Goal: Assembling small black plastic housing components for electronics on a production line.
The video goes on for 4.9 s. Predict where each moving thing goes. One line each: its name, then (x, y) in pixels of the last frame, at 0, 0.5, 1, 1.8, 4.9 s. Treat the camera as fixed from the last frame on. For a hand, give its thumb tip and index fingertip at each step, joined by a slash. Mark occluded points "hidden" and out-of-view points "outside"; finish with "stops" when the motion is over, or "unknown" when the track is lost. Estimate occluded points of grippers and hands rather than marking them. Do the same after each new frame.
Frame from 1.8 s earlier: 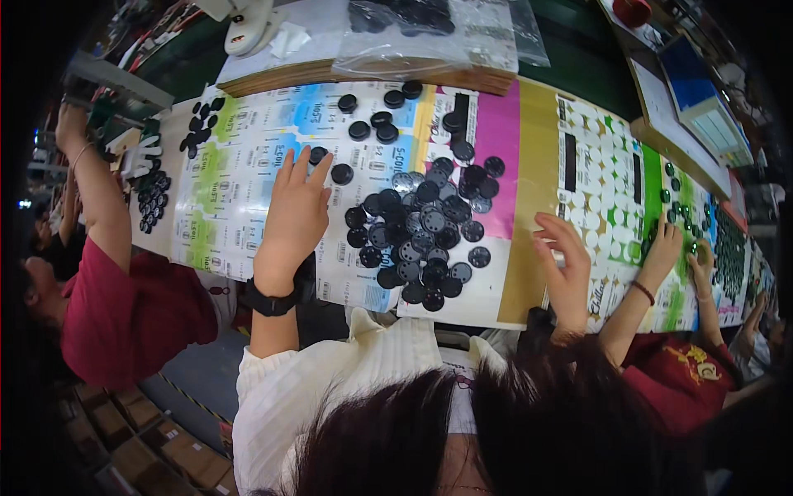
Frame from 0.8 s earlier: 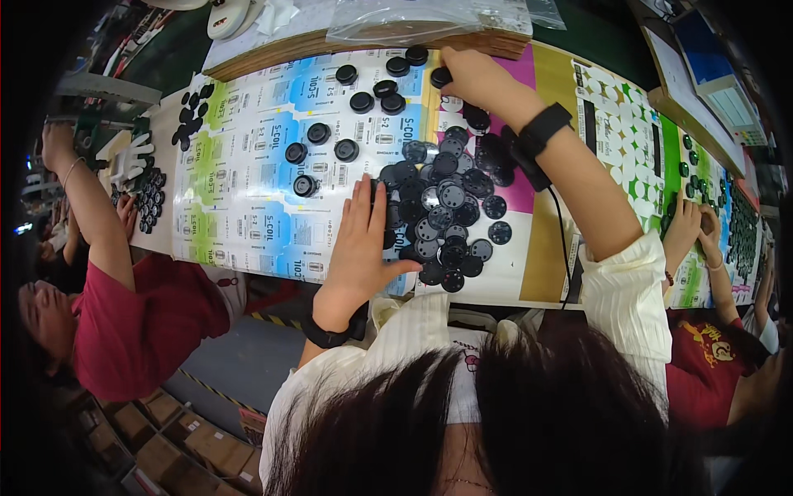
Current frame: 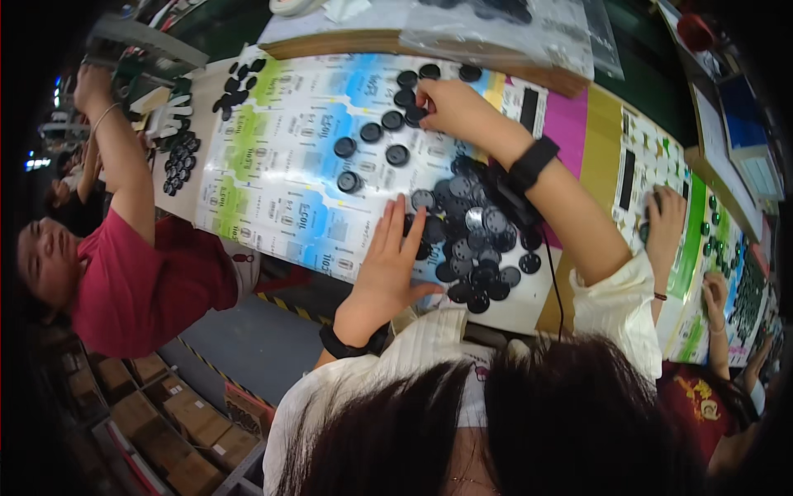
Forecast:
left hand: (433, 290)/(424, 209) (445, 289)/(431, 207) (450, 286)/(433, 205) (446, 283)/(431, 209) (72, 118)/(77, 114)
right hand: (423, 123)/(423, 104) (522, 156)/(524, 132) (612, 163)/(615, 141) (577, 167)/(588, 150) unknown

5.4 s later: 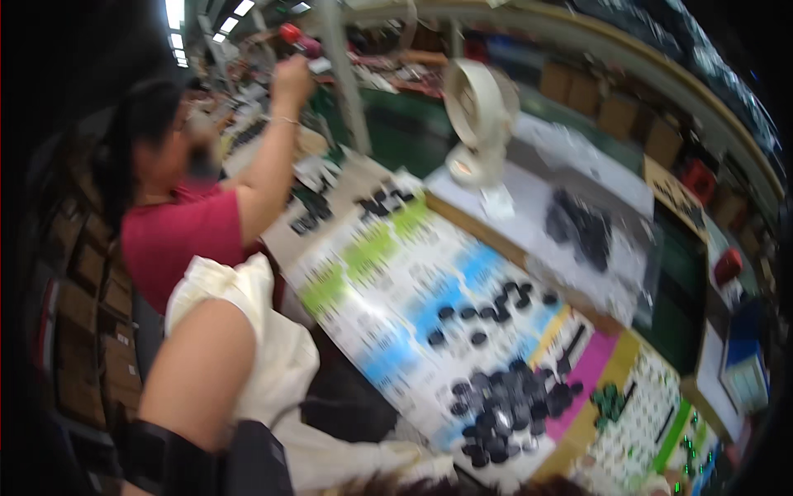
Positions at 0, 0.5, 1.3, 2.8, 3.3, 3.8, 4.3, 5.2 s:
black housing with green circuit board: (597, 397) (597, 397) (597, 397) (623, 400) (627, 396) (628, 399) (630, 397) (614, 392)
round black plastic cover: hidden (598, 373) (572, 370) (628, 409) (627, 405) (623, 408) (623, 406) (606, 393)

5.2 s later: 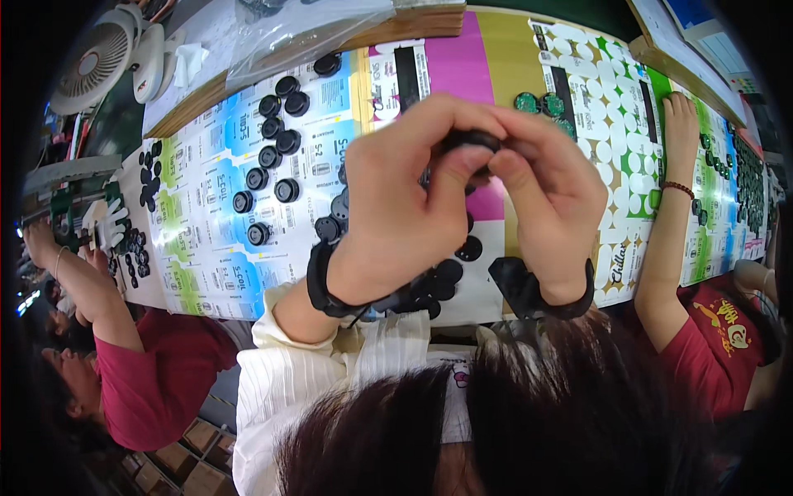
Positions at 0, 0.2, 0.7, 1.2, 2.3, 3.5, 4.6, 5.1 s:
black housing with green circuit board: (471, 145) (425, 107) (246, 138) stops
round black plastic cover: (473, 139) (426, 102) hidden hidden hidden hidden hidden hidden
black housing with green circuit board: (527, 103) (527, 103) (527, 103) (527, 94) (527, 155) (532, 210) (228, 170) (257, 179)
round black plastic cover: hidden hidden (431, 153) (527, 164) (534, 157) (524, 198) hidden hidden
left hand: (468, 142)/(488, 128) (412, 111)/(429, 99) (241, 146)/(242, 123) (512, 106)/(514, 86) (520, 153)/(524, 120) (506, 203)/(518, 149) (221, 168)/(225, 143) (537, 120)/(535, 104)
right hand: (488, 151)/(486, 110) (464, 121)/(458, 94) (433, 159)/(435, 134) (540, 174)/(545, 160) (529, 186)/(548, 138) (509, 222)/(540, 165) (439, 202)/(421, 185) (570, 173)/(559, 148)

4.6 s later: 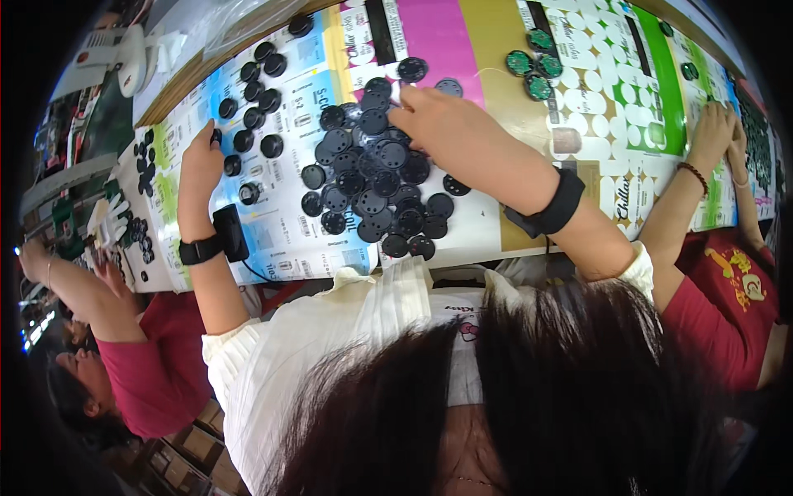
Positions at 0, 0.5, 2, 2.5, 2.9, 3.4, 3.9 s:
black housing with green circuit board: (216, 138) (232, 124) (232, 124) hidden hidden hidden hidden
black housing with green circuit board: (519, 63) (523, 61) (561, 82) (552, 84) (504, 114) (348, 91) (260, 97)
round black plastic cover: hidden (543, 85) hidden (545, 106) (497, 115) hidden hidden
left hand: (210, 138)/(212, 115) (516, 48)/(513, 34) (531, 90)/(540, 61) (529, 105)/(540, 75) (489, 113)/(508, 100) (280, 85)/(284, 67) (457, 15)/outside
right hand: (424, 136)/(402, 120) (555, 93)/(538, 67) unknown

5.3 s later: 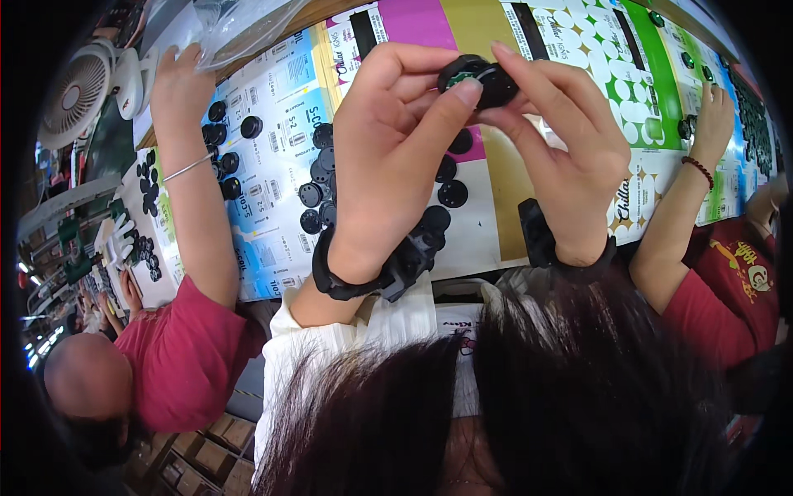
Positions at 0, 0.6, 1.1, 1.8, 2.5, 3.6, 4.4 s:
black housing with green circuit board: (462, 78) (463, 106) (463, 115) (444, 126) (273, 85) (260, 103) hidden
round black plastic cover: (494, 86) (490, 115) (486, 120) (450, 116) hidden hidden hidden
black housing with green circuit board: hidden hidden hidden hidden hidden (544, 110) (485, 116)
round black plastic cover: hidden hidden hidden hidden (451, 100) (611, 127) (557, 158)
left hand: (466, 90)/(462, 61) (438, 100)/(468, 60) (450, 123)/(477, 70) (446, 123)/(448, 85) (275, 94)/(280, 71) (539, 118)/(530, 93) (493, 133)/(496, 100)
right hand: (497, 108)/(499, 56) (492, 143)/(496, 69) (485, 152)/(475, 72) (468, 144)/(468, 67) (461, 116)/(458, 94) (612, 128)/(609, 117) (538, 138)/(544, 116)

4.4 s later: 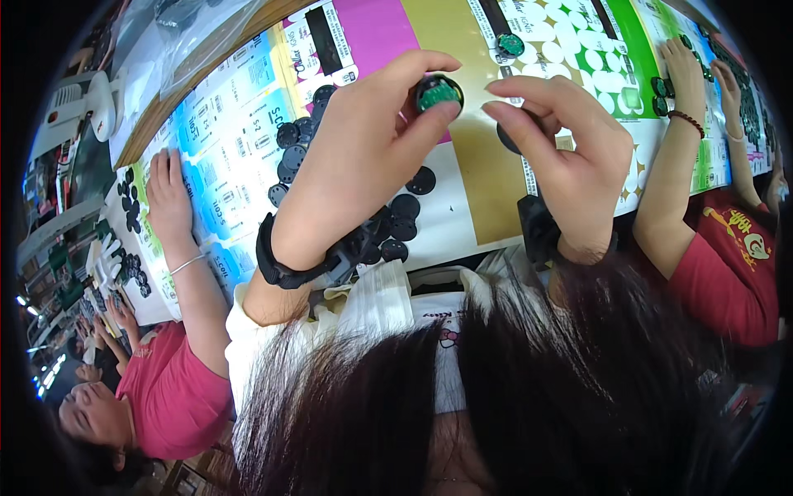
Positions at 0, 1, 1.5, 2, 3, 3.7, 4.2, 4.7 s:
black housing with green circuit board: (439, 97) (432, 131) (446, 109) (223, 134) (409, 135) (419, 132) (430, 138) (411, 142)
round black plastic cover: (517, 131) (526, 115) (457, 146) (457, 146) (449, 136) (448, 138) (450, 142) (426, 142)
left hand: (447, 114)/(449, 79) (421, 118)/(433, 97) (423, 95)/(434, 82) (205, 125)/(216, 105) (425, 141)/(426, 103) (406, 139)/(429, 85) (411, 140)/(436, 95) (410, 145)/(418, 113)
right hand: (494, 112)/(499, 88) (526, 119)/(512, 80) (486, 96)/(473, 66) (503, 151)/(497, 112) (463, 136)/(451, 103) (448, 173)/(445, 97) unknown

